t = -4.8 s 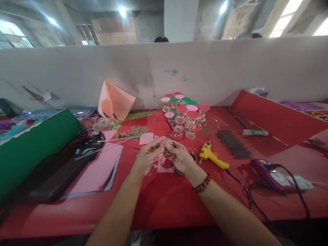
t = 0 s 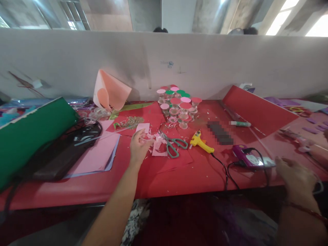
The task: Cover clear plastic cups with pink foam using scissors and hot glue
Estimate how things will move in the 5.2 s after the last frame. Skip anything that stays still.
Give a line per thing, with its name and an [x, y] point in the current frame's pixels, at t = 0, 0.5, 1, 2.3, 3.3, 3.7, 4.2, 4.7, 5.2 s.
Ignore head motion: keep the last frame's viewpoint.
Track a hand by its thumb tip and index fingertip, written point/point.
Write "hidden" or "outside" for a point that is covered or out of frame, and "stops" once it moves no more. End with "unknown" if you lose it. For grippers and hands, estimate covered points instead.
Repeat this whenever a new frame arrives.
clear plastic cup: [146, 138] [146, 136] [135, 137] [143, 127] [154, 132] [153, 134] [155, 133] stops
clear plastic cup: [159, 141] [159, 141] [159, 141] [158, 133] stops
left hand: [152, 140]/[144, 129] [153, 139]/[145, 130] [139, 133]/[132, 126] [147, 131]/[143, 123] [159, 135]/[156, 122] [155, 129]/[157, 125] [155, 130]/[157, 124] [155, 132]/[157, 121] [158, 137]/[158, 122]
right hand: [274, 156]/[275, 157] [193, 145]/[190, 145] [168, 139]/[166, 141] [155, 139]/[156, 128] [160, 130]/[158, 126] [156, 134]/[155, 128] [159, 133]/[158, 127] [158, 133]/[157, 127] [161, 131]/[159, 126]

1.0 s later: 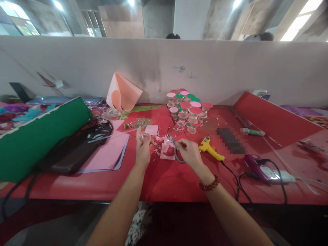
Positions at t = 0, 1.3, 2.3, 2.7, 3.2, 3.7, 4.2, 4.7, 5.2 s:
clear plastic cup: [145, 139] [153, 129] [163, 135] [163, 136] [164, 136] [164, 136] [166, 135] [173, 135] [167, 133]
clear plastic cup: [168, 143] [167, 136] [167, 133] [167, 135] [167, 135] [167, 135] [168, 134] [175, 136] [169, 134]
left hand: [149, 134]/[143, 127] [157, 133]/[153, 125] [169, 137]/[166, 125] [165, 132]/[167, 127] [165, 133]/[167, 127] [165, 134]/[167, 124] [167, 140]/[168, 125] [161, 133]/[163, 132] [170, 140]/[169, 126]
right hand: [177, 143]/[174, 145] [164, 141]/[165, 131] [170, 133]/[168, 129] [166, 137]/[165, 131] [169, 136]/[167, 130] [168, 136]/[167, 130] [171, 134]/[169, 129] [176, 130]/[176, 128] [169, 135]/[172, 129]

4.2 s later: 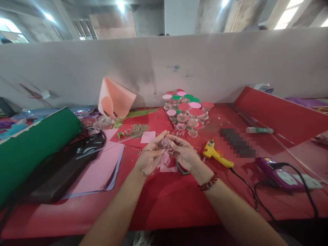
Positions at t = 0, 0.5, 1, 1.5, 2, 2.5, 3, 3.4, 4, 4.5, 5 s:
clear plastic cup: [165, 144] [173, 143] [166, 142] [161, 139] [154, 137] [151, 136] [151, 137] [150, 138] [157, 137] [160, 140] [158, 141]
clear plastic cup: [167, 143] [176, 145] [168, 144] [159, 143] [152, 142] [149, 141] [149, 141] [149, 142] [156, 143] [158, 145] [157, 146]
green-handled scissors: [181, 165] [181, 165] [181, 165] [181, 165] [185, 152] [181, 154] [179, 157] stops
yellow hot glue gun: [214, 153] [214, 153] [214, 153] [214, 153] [214, 153] [214, 153] [214, 153] [212, 154] [211, 124] [180, 135] [187, 138]
left hand: [167, 151]/[166, 132] [159, 142]/[161, 141] [170, 150]/[167, 134] [159, 144]/[158, 132] [151, 140]/[152, 130] [147, 132]/[151, 129] [148, 135]/[151, 131] [148, 137]/[149, 131] [151, 136]/[155, 133] [154, 138]/[157, 134] [152, 138]/[158, 136]
right hand: [170, 144]/[168, 137] [176, 138]/[176, 135] [169, 145]/[171, 136] [177, 143]/[179, 149] [165, 164]/[160, 153] [181, 156]/[181, 148] [210, 155]/[207, 147] [219, 160]/[218, 153] [199, 132]/[200, 134] [184, 142]/[177, 147] [185, 142]/[179, 151]

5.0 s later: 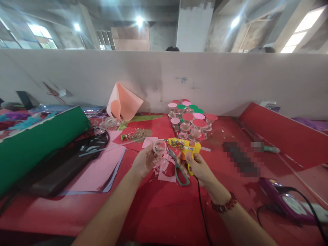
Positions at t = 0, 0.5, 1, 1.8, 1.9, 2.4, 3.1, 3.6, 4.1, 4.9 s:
left hand: [154, 144]/[160, 142] [152, 142]/[160, 143] [152, 142]/[160, 144] [152, 142]/[158, 142] [152, 142]/[158, 142] [151, 142]/[156, 142] [151, 143]/[156, 141] [151, 143]/[155, 140] [150, 143]/[154, 140] [149, 142]/[154, 138]
right hand: [186, 152]/[179, 160] [184, 151]/[179, 161] [183, 151]/[180, 162] [182, 152]/[182, 163] [182, 152]/[182, 163] [181, 152]/[182, 163] [181, 153]/[183, 165] stops

